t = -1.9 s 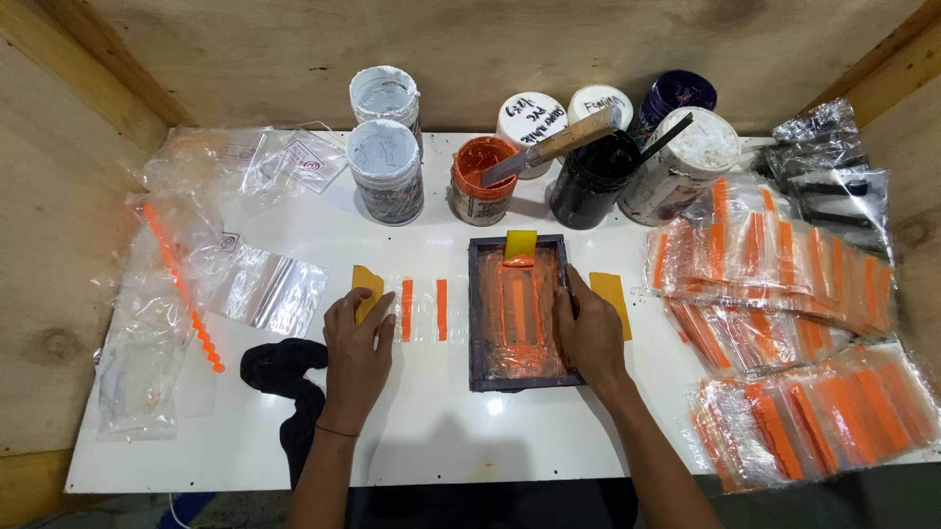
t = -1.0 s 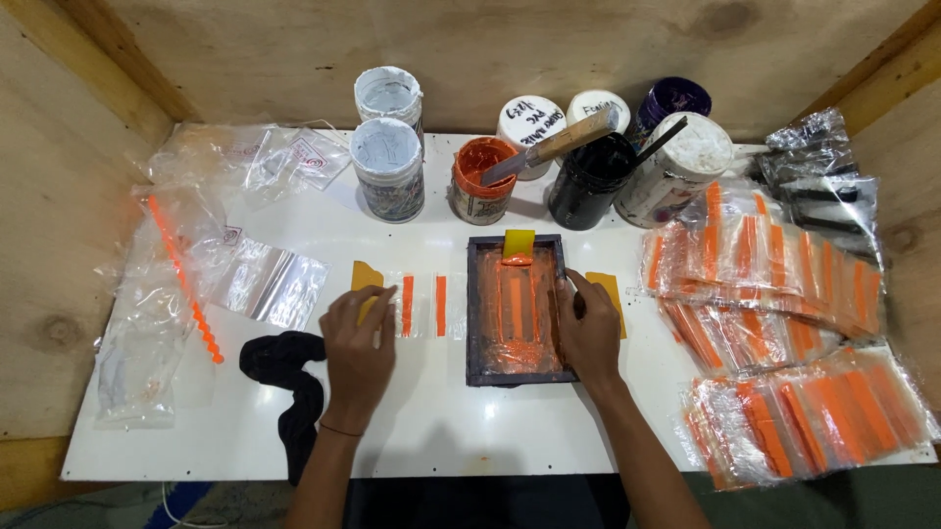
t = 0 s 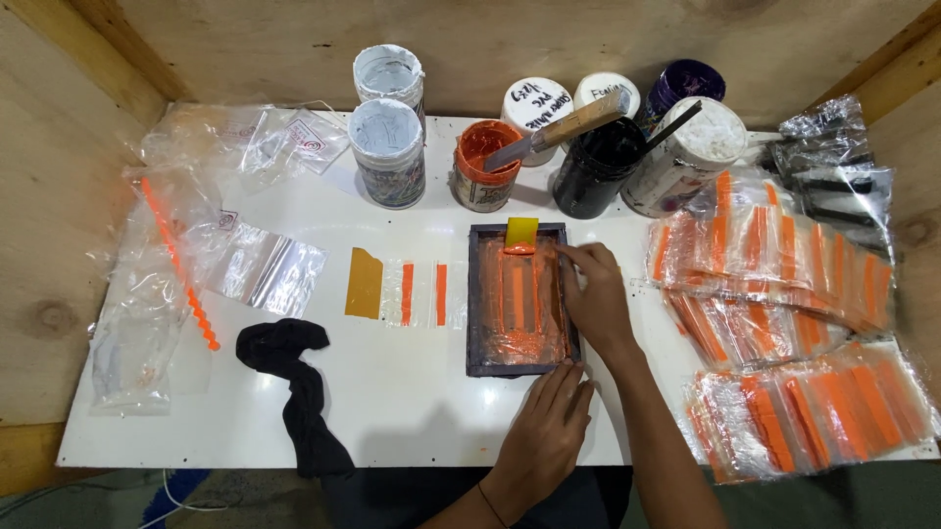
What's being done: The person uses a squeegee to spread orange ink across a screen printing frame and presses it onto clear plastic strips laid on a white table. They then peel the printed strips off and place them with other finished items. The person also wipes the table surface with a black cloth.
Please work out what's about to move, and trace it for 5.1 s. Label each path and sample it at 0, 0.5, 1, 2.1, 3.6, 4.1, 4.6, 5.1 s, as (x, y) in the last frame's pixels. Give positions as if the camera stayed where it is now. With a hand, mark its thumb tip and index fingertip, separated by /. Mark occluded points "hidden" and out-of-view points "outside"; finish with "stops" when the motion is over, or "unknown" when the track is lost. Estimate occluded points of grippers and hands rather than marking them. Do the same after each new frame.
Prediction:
yellow squeegee: (520, 235) (518, 237) (519, 248) (517, 300) (523, 244) (519, 236) stops
left hand: (583, 410)/(591, 382) (584, 410)/(588, 385) (582, 411)/(587, 384) (571, 408)/(583, 389) (578, 411)/(582, 389) (580, 411)/(584, 389) (567, 390)/(571, 374) (386, 304)/(391, 277)
right hand: (565, 263)/(558, 244) (533, 235)/(523, 221) (539, 249)/(520, 246) (546, 306)/(522, 299) (539, 248)/(526, 235) (536, 235)/(532, 213) (557, 280)/(570, 255) (554, 285)/(569, 263)

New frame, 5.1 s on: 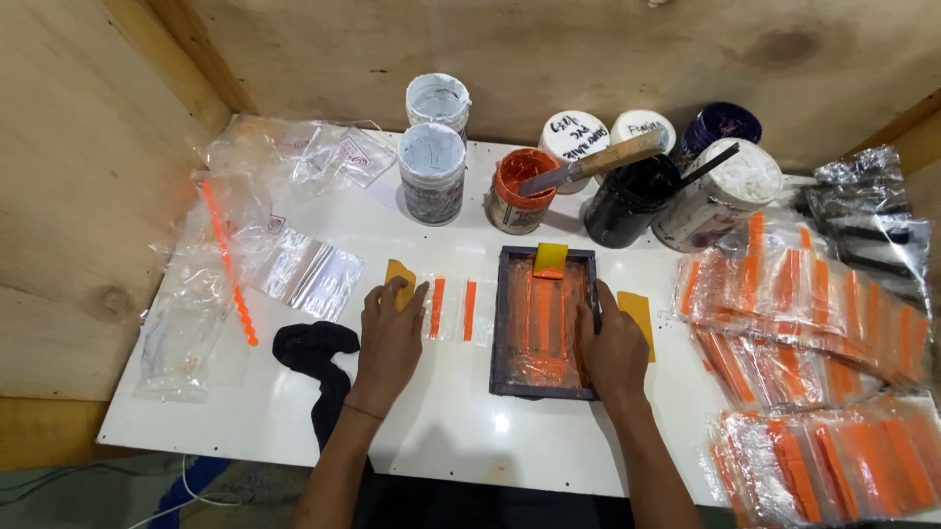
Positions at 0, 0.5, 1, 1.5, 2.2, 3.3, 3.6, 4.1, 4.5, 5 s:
screen printing frame: (545, 322) (547, 321) (549, 320) (551, 319) (552, 317) (553, 318) (552, 318) (555, 318) (570, 313) (507, 425)
clear plastic strip with orange stripes: (473, 312) (475, 311) (477, 311) (478, 311) (478, 311) (479, 312) (478, 311) (484, 313) (492, 316) (505, 307)
right hand: (582, 307)/(599, 287) (587, 304)/(599, 286) (589, 303)/(599, 283) (591, 303)/(602, 283) (592, 303)/(601, 281) (592, 304)/(602, 282) (592, 305)/(601, 283) (595, 305)/(604, 283) (615, 305)/(626, 281) (553, 406)/(566, 367)

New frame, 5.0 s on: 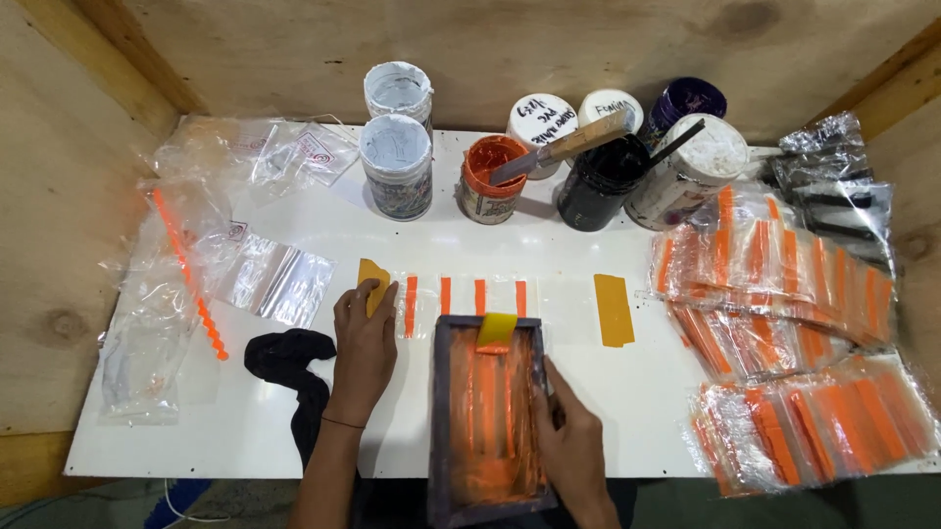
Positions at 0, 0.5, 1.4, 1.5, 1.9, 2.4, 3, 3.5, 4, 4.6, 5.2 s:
screen printing frame: (491, 419) (559, 343) (574, 312) stops
yellow squeegee: (497, 332) (497, 332) (497, 332) (497, 332) (497, 332) (497, 332) (564, 247) (567, 252) (565, 263) (564, 291) (568, 325)
left hand: (387, 314)/(396, 285) (394, 313)/(398, 287) (394, 313)/(399, 286) (395, 312)/(400, 285) (395, 314)/(400, 286) (396, 303)/(396, 285) (647, 419)/(645, 383) (615, 418)/(643, 379) (619, 415)/(643, 381) (616, 418)/(644, 380) (612, 416)/(638, 393)
right hand: (535, 397)/(546, 357) (593, 329)/(600, 303) (615, 294)/(621, 274) (614, 293)/(622, 272) (611, 294)/(621, 274) (634, 289)/(635, 272) (602, 261)/(564, 228) (597, 259)/(574, 235) (597, 272)/(574, 266) (577, 300)/(569, 290) (591, 335)/(576, 329)

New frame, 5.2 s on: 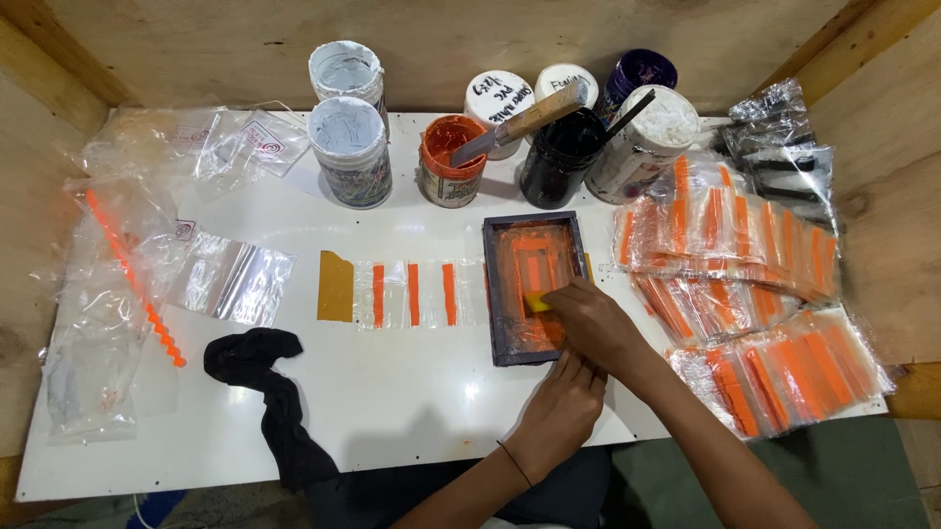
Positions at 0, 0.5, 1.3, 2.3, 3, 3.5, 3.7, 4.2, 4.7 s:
yellow squeegee: (537, 303) (542, 325) (529, 228) (541, 218) stops
left hand: (583, 387)/(606, 362) (584, 391)/(607, 367) (590, 386)/(609, 351) (575, 361)/(580, 349) (352, 296)/(354, 268) stops
right hand: (559, 310)/(544, 305) (559, 330)/(554, 337) (560, 237)/(532, 224) (575, 266)/(587, 238) (572, 267)/(584, 255) (578, 267)/(588, 255) stops

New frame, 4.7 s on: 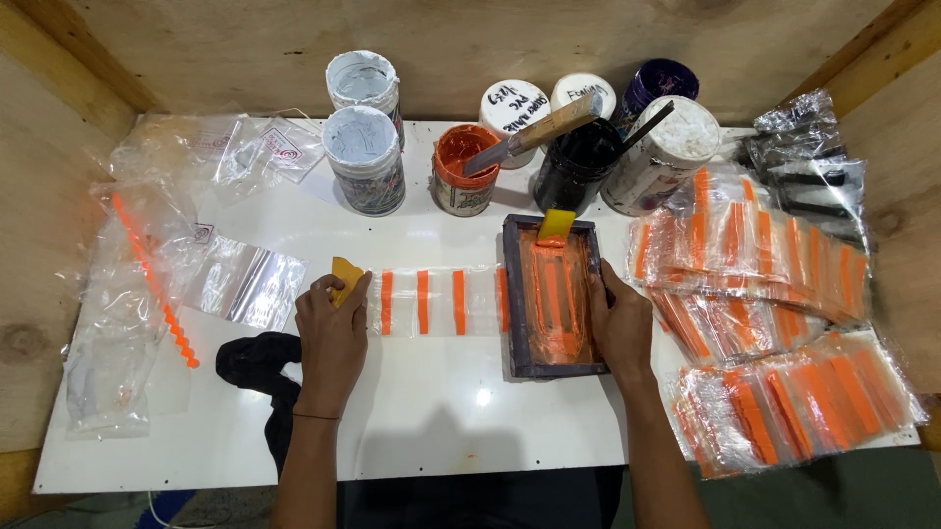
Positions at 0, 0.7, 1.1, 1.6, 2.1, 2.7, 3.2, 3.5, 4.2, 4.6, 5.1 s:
screen printing frame: (556, 297) (557, 297) (561, 300) (498, 382) (480, 406) (492, 398) stops
clear plastic strip with orange stripes: (462, 301) (463, 302) (460, 301) (459, 285) (457, 299) (461, 301) (460, 301) (457, 292) (641, 348) (878, 427) (911, 408)
left hand: (357, 306)/(367, 276) (359, 306)/(367, 277) (360, 307)/(366, 279) (360, 304)/(368, 278) (359, 303)/(365, 277) (362, 303)/(365, 279) (359, 298)/(362, 287) (354, 292)/(346, 280) (479, 340)/(487, 317) (681, 431)/(689, 400) (741, 435)/(739, 399)
right hand: (592, 279)/(601, 265) (596, 278)/(602, 264) (597, 279)/(603, 261) (497, 327)/(490, 312) (456, 352)/(441, 333) (564, 283)/(563, 264) (571, 283)/(572, 275) (568, 282)/(574, 263) (783, 330)/(789, 316) outside outside

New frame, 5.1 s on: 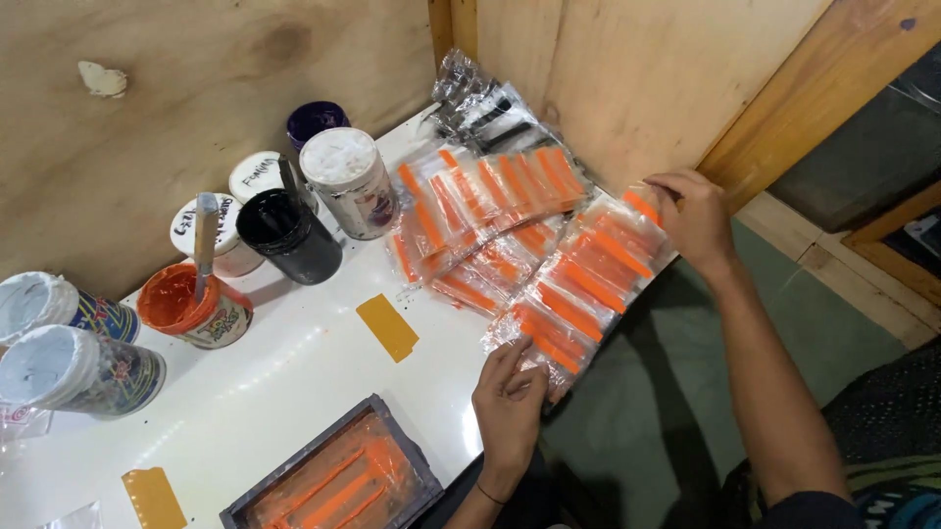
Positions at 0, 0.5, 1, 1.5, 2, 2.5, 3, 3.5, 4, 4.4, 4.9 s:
clear plastic strip with orange stripes: (591, 279) (600, 285) (595, 281) (591, 282) (592, 288) (555, 351) stops
black cloth: outside outside outside outside outside outside outside (179, 460) (204, 444) (323, 346) (257, 420)
left hand: (542, 366)/(531, 336) (551, 359)/(542, 329) (547, 357)/(540, 329) (544, 359)/(536, 328) (537, 359)/(533, 333) (481, 382)/(484, 358) (211, 411)/(216, 393) (174, 431)/(174, 426) (190, 487)/(173, 448) (220, 439)/(234, 422) (230, 415)/(227, 382)
right hand: (656, 189)/(647, 182) (654, 202)/(642, 199) (653, 202)/(639, 200) (656, 208)/(645, 212) (650, 211)/(641, 210) (590, 219)/(591, 220) (364, 359)/(351, 346) (204, 471)/(182, 410) (230, 386)/(207, 368) (380, 283)/(364, 274) (308, 378)/(287, 389)

